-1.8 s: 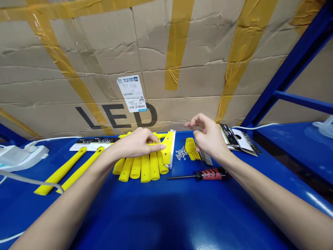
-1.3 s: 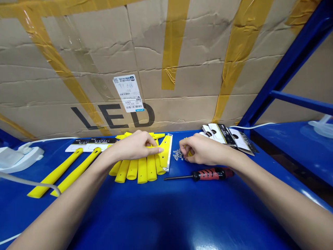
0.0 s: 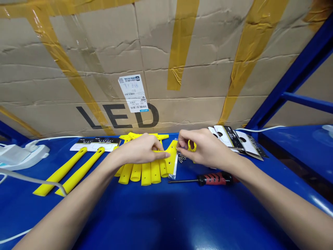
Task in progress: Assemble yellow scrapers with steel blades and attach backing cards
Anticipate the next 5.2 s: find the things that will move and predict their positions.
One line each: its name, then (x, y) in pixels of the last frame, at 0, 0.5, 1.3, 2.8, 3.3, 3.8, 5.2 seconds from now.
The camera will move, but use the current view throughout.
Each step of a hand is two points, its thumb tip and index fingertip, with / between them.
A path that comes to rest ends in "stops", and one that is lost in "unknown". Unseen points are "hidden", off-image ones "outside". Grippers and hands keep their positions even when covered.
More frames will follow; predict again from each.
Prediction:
yellow scraper with steel blade: (169, 153) (167, 151) (164, 150) (164, 149) (171, 146) (176, 144) (143, 148)
left hand: (170, 155)/(152, 157) (167, 153)/(150, 156) (164, 153)/(151, 157) (166, 152)/(149, 156) (170, 148)/(155, 153) (157, 150)/(182, 149) (159, 144)/(164, 131)
right hand: (183, 148)/(186, 149) (179, 152)/(176, 155) (190, 159)/(191, 162) (174, 161)/(178, 168) (172, 144)/(179, 151) (176, 145)/(181, 145) (187, 158)/(187, 159)

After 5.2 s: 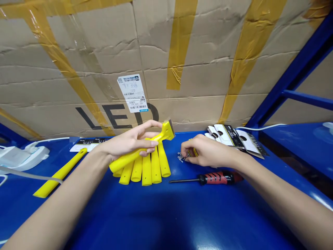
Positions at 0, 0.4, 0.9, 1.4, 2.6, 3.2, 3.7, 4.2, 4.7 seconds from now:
yellow scraper with steel blade: (143, 149) (144, 148) (144, 149) (148, 152) (150, 154) (145, 151) (146, 151) (150, 154) (150, 155)
left hand: (160, 144)/(164, 131) (155, 144)/(161, 132) (155, 144)/(160, 132) (160, 147)/(164, 137) (163, 152)/(166, 139) (158, 145)/(163, 132) (159, 147)/(162, 135) (163, 152)/(168, 140) (164, 152)/(168, 141)
right hand: (188, 157)/(188, 159) (192, 160)/(191, 164) (192, 161)/(190, 163) (179, 145)/(186, 144) (176, 150)/(181, 143) (186, 161)/(187, 160) (188, 162)/(186, 163) (179, 147)/(176, 143) (176, 147)/(175, 145)

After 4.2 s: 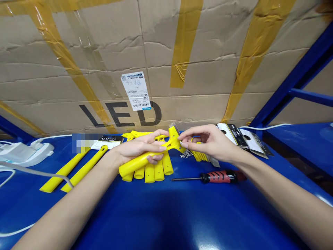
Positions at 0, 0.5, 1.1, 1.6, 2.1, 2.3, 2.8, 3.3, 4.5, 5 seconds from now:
yellow scraper with steel blade: (153, 152) (154, 153) (150, 149) (151, 149) (151, 149) (152, 150) (155, 153) (155, 154) (159, 159) (160, 160)
left hand: (167, 150)/(171, 138) (168, 150)/(171, 139) (164, 146)/(166, 134) (164, 145)/(167, 132) (165, 146)/(168, 133) (166, 147)/(170, 135) (170, 150)/(173, 139) (173, 152)/(174, 140) (178, 157)/(179, 143) (179, 151)/(178, 137)
right hand: (182, 145)/(179, 142) (180, 145)/(178, 143) (184, 159)/(180, 157) (194, 169)/(189, 172) (193, 166)/(193, 171) (195, 166)/(195, 171) (177, 141)/(177, 141) (178, 140)/(178, 138) (183, 144)/(185, 129) (190, 134)/(190, 123)

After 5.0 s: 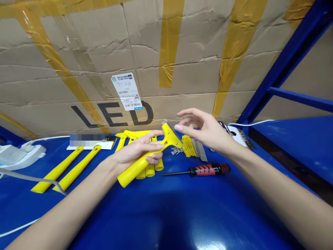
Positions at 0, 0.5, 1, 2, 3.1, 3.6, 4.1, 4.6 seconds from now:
yellow scraper with steel blade: (148, 156) (148, 159) (140, 164) (146, 169) (146, 176) (148, 175) (150, 171) (152, 174)
red and black screwdriver: (201, 171) (201, 170) (212, 141) (206, 144) (205, 143) (203, 145) (204, 140) (204, 144)
left hand: (166, 146)/(166, 134) (162, 147)/(160, 134) (155, 149)/(152, 136) (163, 150)/(154, 141) (162, 156)/(152, 147) (161, 154)/(151, 145) (166, 153)/(153, 143) (168, 154)/(155, 145)
right hand: (175, 130)/(177, 120) (208, 177)/(203, 169) (213, 145)/(210, 138) (218, 142)/(214, 136) (217, 142)/(216, 134) (220, 132)/(220, 136) (220, 138)/(219, 135) (223, 137)/(219, 135)

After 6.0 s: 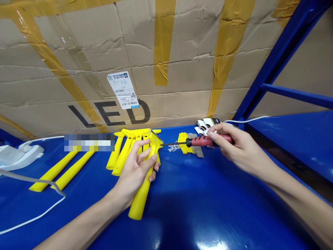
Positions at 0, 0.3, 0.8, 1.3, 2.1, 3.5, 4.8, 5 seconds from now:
red and black screwdriver: (199, 142) (203, 140) (205, 137) (203, 139) (202, 140) (202, 137) (199, 138) (200, 139)
right hand: (209, 134)/(208, 136) (207, 141)/(209, 135) (211, 142)/(216, 135) (210, 144)/(213, 137) (210, 142)/(212, 135) (218, 133)/(219, 130) (217, 135)/(217, 130) (219, 130)/(217, 130)

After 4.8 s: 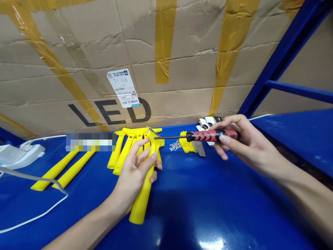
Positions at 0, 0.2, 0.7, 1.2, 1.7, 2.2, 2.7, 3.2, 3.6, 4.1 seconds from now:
yellow scraper with steel blade: (147, 174) (149, 177) (148, 176) (149, 177) (147, 176) (149, 177) (145, 174) (148, 177) (149, 178) (141, 176)
red and black screwdriver: (201, 137) (202, 138) (200, 137) (201, 139) (200, 136) (202, 140) (200, 138) (208, 140) stops
left hand: (164, 153)/(153, 143) (165, 155)/(154, 145) (164, 154)/(153, 144) (167, 155)/(154, 146) (164, 153)/(152, 144) (165, 154)/(155, 145) (161, 151)/(151, 142) (165, 154)/(155, 146) (164, 153)/(154, 145) (156, 152)/(148, 143)
right hand: (220, 135)/(220, 129) (223, 129)/(220, 129) (219, 134)/(220, 129) (222, 132)/(218, 128) (220, 134)/(218, 129) (220, 129)/(219, 132) (216, 139)/(215, 131) (212, 143)/(216, 136) (213, 135)/(217, 134) (214, 140)/(219, 137)

